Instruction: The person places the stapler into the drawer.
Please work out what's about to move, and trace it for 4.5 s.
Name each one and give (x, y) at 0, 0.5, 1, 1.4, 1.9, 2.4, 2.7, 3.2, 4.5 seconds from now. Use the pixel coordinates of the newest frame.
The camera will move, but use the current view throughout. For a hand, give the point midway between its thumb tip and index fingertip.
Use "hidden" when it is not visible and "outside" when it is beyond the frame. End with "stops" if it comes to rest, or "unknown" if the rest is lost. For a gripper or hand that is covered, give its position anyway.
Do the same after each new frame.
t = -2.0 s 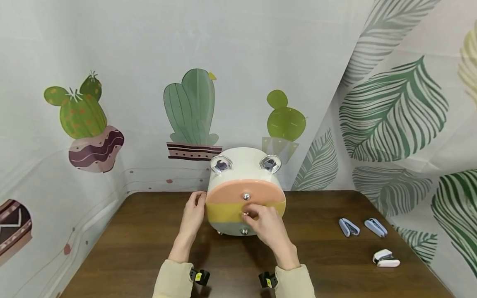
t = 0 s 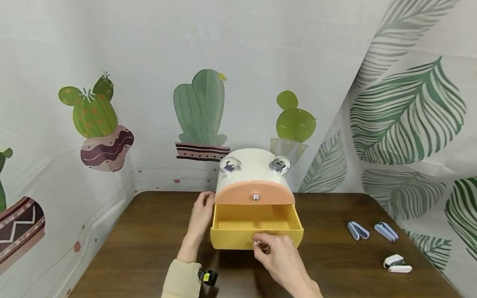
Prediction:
white stapler: (397, 264) (397, 264) (397, 264) (397, 264) (397, 264) (397, 264) (397, 264) (397, 264) (395, 252)
right hand: (254, 247) (255, 255) (255, 259) (283, 256) (350, 225) (388, 226) (394, 238) (388, 250) (386, 246)

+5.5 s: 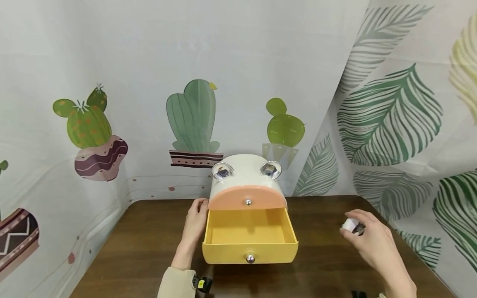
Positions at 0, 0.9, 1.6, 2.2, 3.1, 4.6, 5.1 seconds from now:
white stapler: (353, 227) (280, 220) (233, 231) (225, 231) hidden (227, 233) (227, 233)
right hand: (345, 224) (273, 220) (227, 233) (220, 235) (221, 240) (307, 220) (339, 212)

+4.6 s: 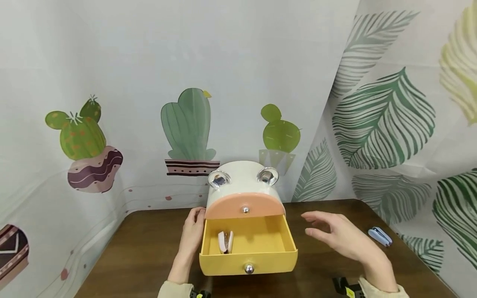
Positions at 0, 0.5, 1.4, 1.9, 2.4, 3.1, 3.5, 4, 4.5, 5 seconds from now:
light blue stapler: (351, 238) (351, 238) (349, 235) (349, 236) (349, 235) (352, 217) (343, 209) (320, 209) (283, 221) (259, 230)
right hand: (305, 225) (338, 216) (350, 235) (352, 239) (353, 237) (353, 217) (344, 210) (321, 210) (284, 222) (261, 233)

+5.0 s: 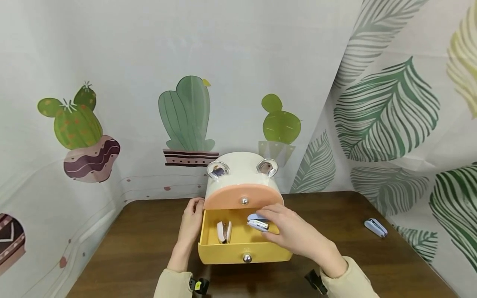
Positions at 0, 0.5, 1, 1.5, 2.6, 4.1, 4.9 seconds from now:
light blue stapler: (259, 223) (251, 226) (245, 231) (240, 231) stops
right hand: (260, 225) (251, 232) (245, 237) (243, 236) (255, 229) (350, 205) (367, 219)

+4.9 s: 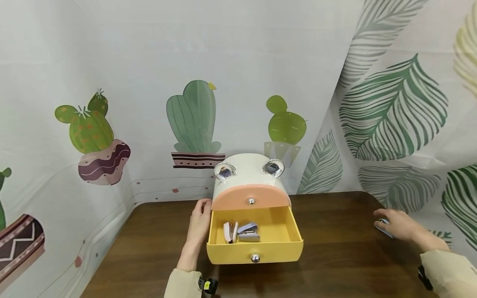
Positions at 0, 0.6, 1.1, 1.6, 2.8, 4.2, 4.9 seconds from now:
light blue stapler: (385, 228) (383, 223) (383, 225) (384, 225) (358, 208) (278, 217) (272, 226)
right hand: (376, 219) (383, 223) (385, 226) (385, 225) (353, 208) (274, 220) (268, 228)

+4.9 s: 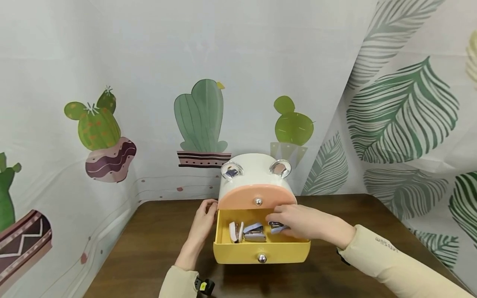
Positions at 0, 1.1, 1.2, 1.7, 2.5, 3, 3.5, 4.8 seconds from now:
yellow drawer: (262, 238) (262, 238) (262, 238) (262, 238) (262, 238) (261, 238) (261, 236) (257, 220)
right hand: (275, 229) (269, 236) (268, 232) (259, 250) (259, 262) (259, 262) (259, 257) (257, 228)

